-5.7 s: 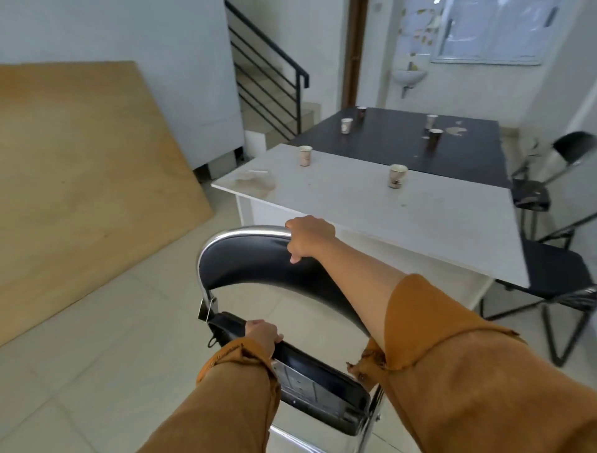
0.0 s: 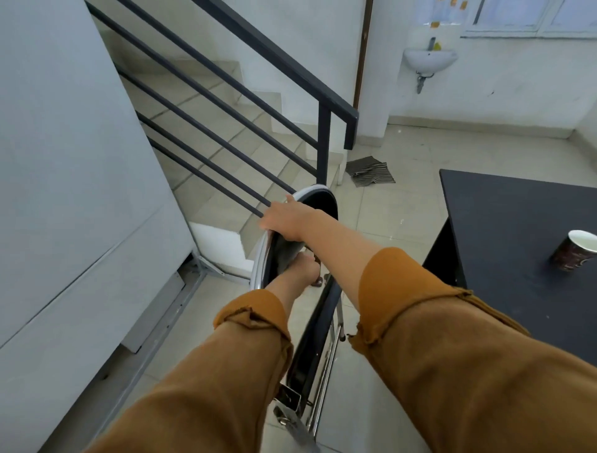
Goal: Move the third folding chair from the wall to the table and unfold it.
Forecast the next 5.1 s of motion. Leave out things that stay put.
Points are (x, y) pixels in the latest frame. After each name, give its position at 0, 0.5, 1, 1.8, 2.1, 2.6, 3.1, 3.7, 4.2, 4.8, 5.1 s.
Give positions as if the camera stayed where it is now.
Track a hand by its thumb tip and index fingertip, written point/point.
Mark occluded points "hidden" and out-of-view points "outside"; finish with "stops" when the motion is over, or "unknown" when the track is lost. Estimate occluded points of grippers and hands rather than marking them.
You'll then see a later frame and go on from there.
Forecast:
black folding chair with chrome frame: (306, 322) (300, 327) (295, 325) (265, 301) (269, 308) (327, 333) (333, 356) (279, 366) (285, 436) (289, 411) (288, 407)
right hand: (281, 225)/(268, 222) (289, 233)/(265, 212) (300, 261)/(319, 228) (284, 319)/(302, 285) (304, 321)/(321, 289) (348, 364)/(379, 338) (348, 390)/(384, 366) (295, 400)/(328, 381) (321, 388)/(357, 381) (281, 386)/(313, 368) (286, 405)/(314, 385)

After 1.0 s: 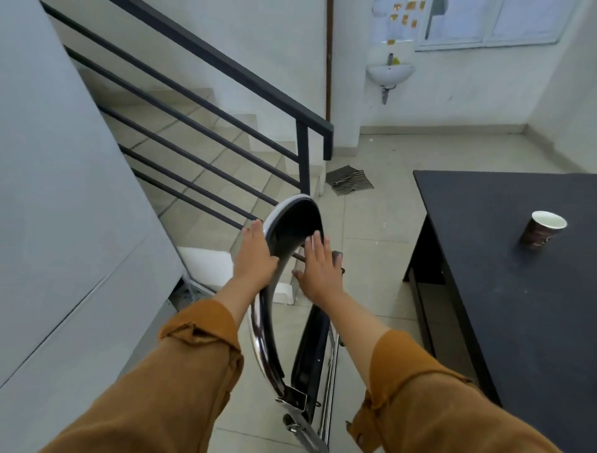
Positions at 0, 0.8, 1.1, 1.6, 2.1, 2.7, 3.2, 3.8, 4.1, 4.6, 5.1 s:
black folding chair with chrome frame: (298, 327) (266, 309) (271, 316) (329, 331) (338, 352) (289, 369) (304, 433) (303, 410) (302, 407) (299, 428) (285, 451)
left hand: (279, 256)/(264, 222) (246, 258)/(235, 217) (241, 261)/(234, 223) (317, 256)/(330, 218) (327, 273)/(352, 233) (284, 291)/(310, 250) (315, 350)/(336, 291) (302, 337)/(324, 291) (300, 337)/(331, 301) (293, 345)/(327, 313) (281, 347)/(305, 313)
right hand: (295, 266)/(310, 233) (286, 326)/(300, 290) (306, 325)/(318, 292) (353, 359)/(379, 330) (356, 383)/(387, 354) (307, 402)/(336, 378) (332, 382)/(364, 370) (292, 390)/(320, 368) (299, 408)/(324, 384) outside/(328, 444) (320, 352)/(350, 330)

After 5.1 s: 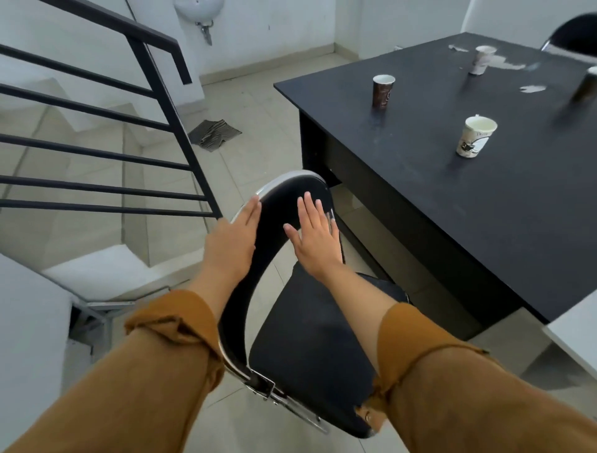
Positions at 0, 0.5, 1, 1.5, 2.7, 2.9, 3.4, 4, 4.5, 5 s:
black folding chair with chrome frame: (298, 313) (277, 303) (269, 294) (251, 280) (244, 271) (234, 280) (223, 272) (185, 255) (177, 244) (182, 216)
left hand: (250, 241)/(258, 195) (248, 241)/(238, 216) (246, 247)/(240, 223) (210, 251)/(198, 239) (183, 220)/(202, 198) (208, 225)/(237, 223) (206, 239)/(223, 242) (199, 248)/(208, 255) (198, 233)/(209, 246) (197, 201)/(211, 210)
right hand: (287, 223)/(301, 197) (243, 205)/(290, 180) (246, 209)/(294, 194) (189, 225)/(235, 193) (182, 249)/(219, 212) (180, 249)/(219, 229) (196, 252)/(223, 243) (190, 265)/(208, 254) (186, 268)/(200, 256) (189, 226)/(197, 214)

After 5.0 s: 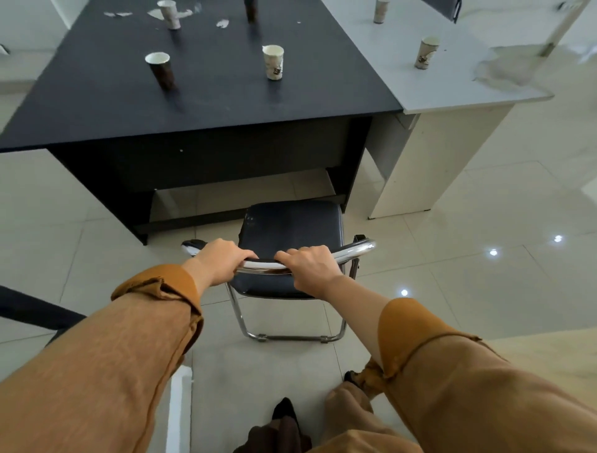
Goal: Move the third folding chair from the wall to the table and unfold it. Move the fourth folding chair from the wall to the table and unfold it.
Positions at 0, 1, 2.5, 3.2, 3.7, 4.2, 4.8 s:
black folding chair with chrome frame: (287, 262) (249, 248) (299, 237) (327, 178) hidden hidden hidden
left hand: (239, 264)/(260, 252) (219, 259)/(235, 241) (280, 271)/(277, 249) (448, 139)/(447, 123) (537, 75)/(543, 60) (590, 3)/outside outside
right hand: (289, 267)/(277, 255) (273, 256)/(254, 244) (308, 267)/(287, 249) (466, 150)/(465, 140) (554, 81)/(561, 78) outside outside

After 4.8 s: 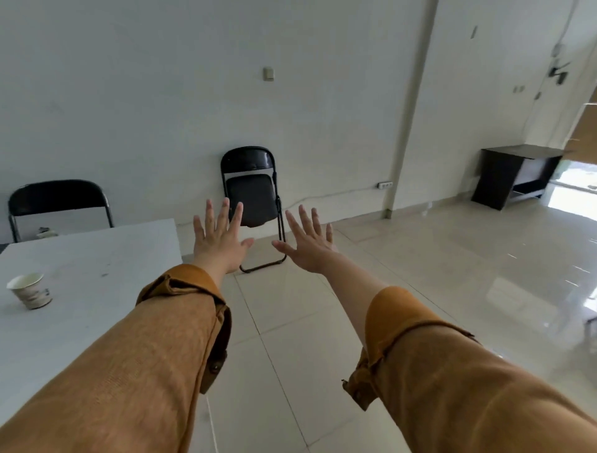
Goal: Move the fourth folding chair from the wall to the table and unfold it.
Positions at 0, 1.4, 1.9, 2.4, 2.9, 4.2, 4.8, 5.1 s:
all-black folding chair: (254, 203) (254, 203) (254, 203) (255, 196) (258, 196) (263, 245) (305, 281) (296, 295)
left hand: (252, 234)/(237, 200) (262, 145)/(255, 135) (257, 144)/(251, 136) (252, 154)/(246, 151) (253, 156)/(249, 153) (279, 178)/(267, 177) (319, 198)/(317, 201) (305, 206)/(301, 210)
right hand: (273, 242)/(288, 209) (269, 147)/(271, 138) (261, 144)/(262, 138) (254, 153)/(252, 152) (258, 156)/(258, 155) (274, 175)/(269, 178) (309, 194)/(312, 197) (294, 204)/(296, 208)

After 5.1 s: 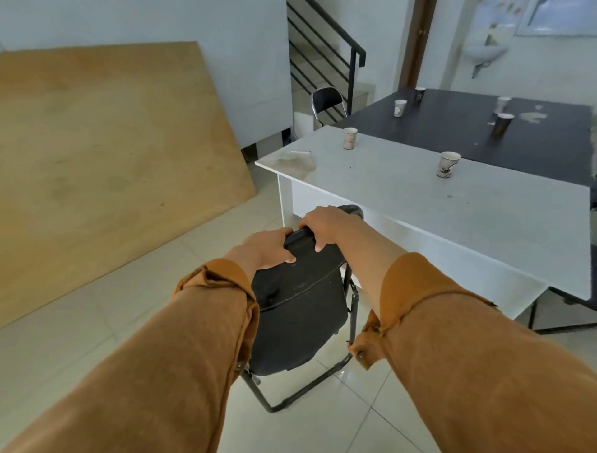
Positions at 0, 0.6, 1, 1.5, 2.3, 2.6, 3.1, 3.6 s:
all-black folding chair: (297, 308) (296, 295) (290, 296) (290, 299) (325, 312) (322, 306) (315, 310) (267, 265)
left hand: (295, 256)/(295, 240) (296, 225)/(286, 218) (286, 222)/(281, 220) (263, 211)/(268, 220) (280, 265)/(285, 247) (272, 256)/(273, 249) (273, 255)/(274, 249) (227, 229)/(222, 220)
right hand: (316, 246)/(304, 234) (292, 215)/(306, 206) (287, 219)/(288, 213) (257, 196)/(283, 214) (302, 229)/(309, 226) (303, 217)/(318, 203) (309, 204)/(341, 187) (256, 158)/(270, 142)

